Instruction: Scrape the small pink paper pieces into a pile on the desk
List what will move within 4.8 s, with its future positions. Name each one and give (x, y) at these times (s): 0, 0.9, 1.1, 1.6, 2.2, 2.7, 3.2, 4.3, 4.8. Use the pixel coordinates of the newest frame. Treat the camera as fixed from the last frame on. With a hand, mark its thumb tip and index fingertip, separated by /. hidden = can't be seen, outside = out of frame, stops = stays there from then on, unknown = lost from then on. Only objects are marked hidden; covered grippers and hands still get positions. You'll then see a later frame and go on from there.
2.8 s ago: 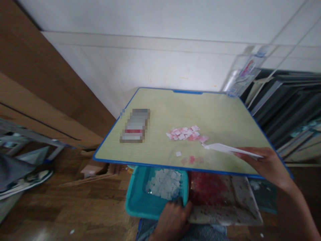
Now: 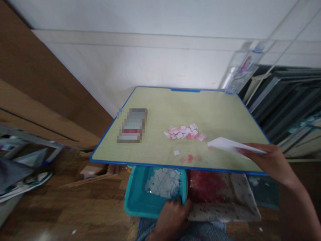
white plastic scraper card: (235, 146) (244, 149) (237, 147) (245, 144) (234, 149) (229, 150) (218, 142) (213, 140) (219, 142)
right hand: (241, 154)/(237, 150) (249, 156)/(245, 150) (243, 154)/(239, 151) (249, 150)/(248, 146) (238, 154)/(236, 152) (233, 155)/(229, 153) (220, 144)/(214, 143) (216, 142)/(210, 141) (225, 147)/(223, 147)

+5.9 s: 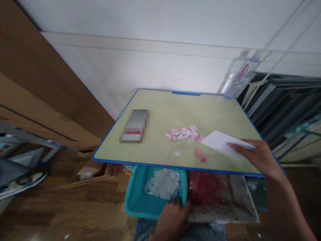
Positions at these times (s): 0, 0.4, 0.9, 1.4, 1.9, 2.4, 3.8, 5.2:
white plastic scraper card: (226, 144) (213, 143) (226, 165) (236, 140) (224, 149) (195, 149) (185, 158) (234, 162)
small white paper square: (178, 154) (178, 154) (178, 154) (178, 154) (178, 154) (178, 154) (163, 166) hidden
right hand: (232, 148)/(230, 147) (218, 147)/(213, 146) (244, 165)/(227, 164) (244, 147)/(240, 146) (228, 153)/(223, 152) (198, 153)/(192, 151) (190, 161)/(186, 163) (243, 167)/(239, 166)

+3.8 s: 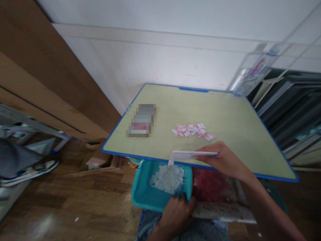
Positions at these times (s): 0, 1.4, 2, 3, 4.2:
white plastic scraper card: (193, 155) (243, 162) (238, 144) (244, 156) (242, 151)
right hand: (198, 157)/(194, 160) (252, 167)/(248, 166) (241, 147)/(235, 145) (246, 161)/(236, 156) (246, 157)/(239, 153)

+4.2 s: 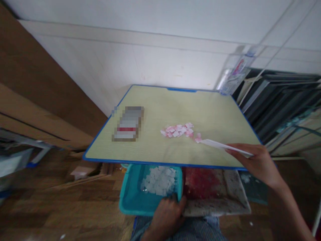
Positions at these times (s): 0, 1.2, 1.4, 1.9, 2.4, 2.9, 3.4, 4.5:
white plastic scraper card: (226, 147) (225, 153) (227, 155) (231, 163) (238, 158) (249, 161) (248, 158) (171, 159)
small pale pink paper square: (198, 140) (197, 145) (199, 147) (196, 160) (205, 152) (213, 155) (213, 153) (157, 160)
right hand: (229, 153)/(224, 149) (228, 157)/(222, 155) (230, 159)/(223, 156) (235, 168)/(227, 164) (243, 164)/(236, 162) (254, 168)/(245, 165) (255, 168)/(249, 164) (178, 159)/(170, 161)

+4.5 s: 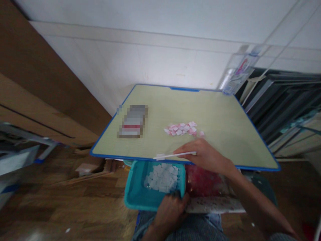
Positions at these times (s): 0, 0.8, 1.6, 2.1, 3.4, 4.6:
white plastic scraper card: (176, 155) (176, 150) (168, 150) (185, 140) (229, 137) (226, 137)
small pale pink paper square: (160, 157) (158, 153) (151, 158) hidden hidden hidden
left hand: (185, 214)/(186, 197) (187, 214)/(186, 200) (187, 215)/(186, 201) (186, 215)/(186, 202) (183, 208)/(185, 195) (182, 208)/(185, 193)
right hand: (182, 156)/(174, 158) (180, 152)/(174, 152) (171, 153)/(168, 154) (187, 144)/(181, 142) (237, 140)/(228, 139) (234, 141)/(225, 139)

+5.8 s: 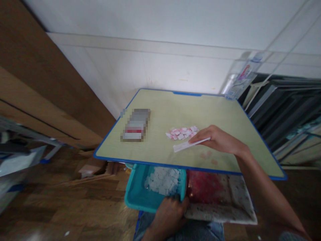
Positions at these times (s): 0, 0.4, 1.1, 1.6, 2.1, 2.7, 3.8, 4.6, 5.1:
white plastic scraper card: (192, 144) (172, 154) (198, 150) (223, 128) (217, 137) (220, 141) (235, 142) (234, 164) (221, 140)
right hand: (197, 143)/(188, 145) (177, 155)/(171, 158) (207, 151)/(198, 149) (229, 133)/(226, 131) (222, 140)/(215, 137) (227, 143)/(219, 141) (242, 145)/(240, 147) (242, 169)/(236, 168) (226, 144)/(220, 142)

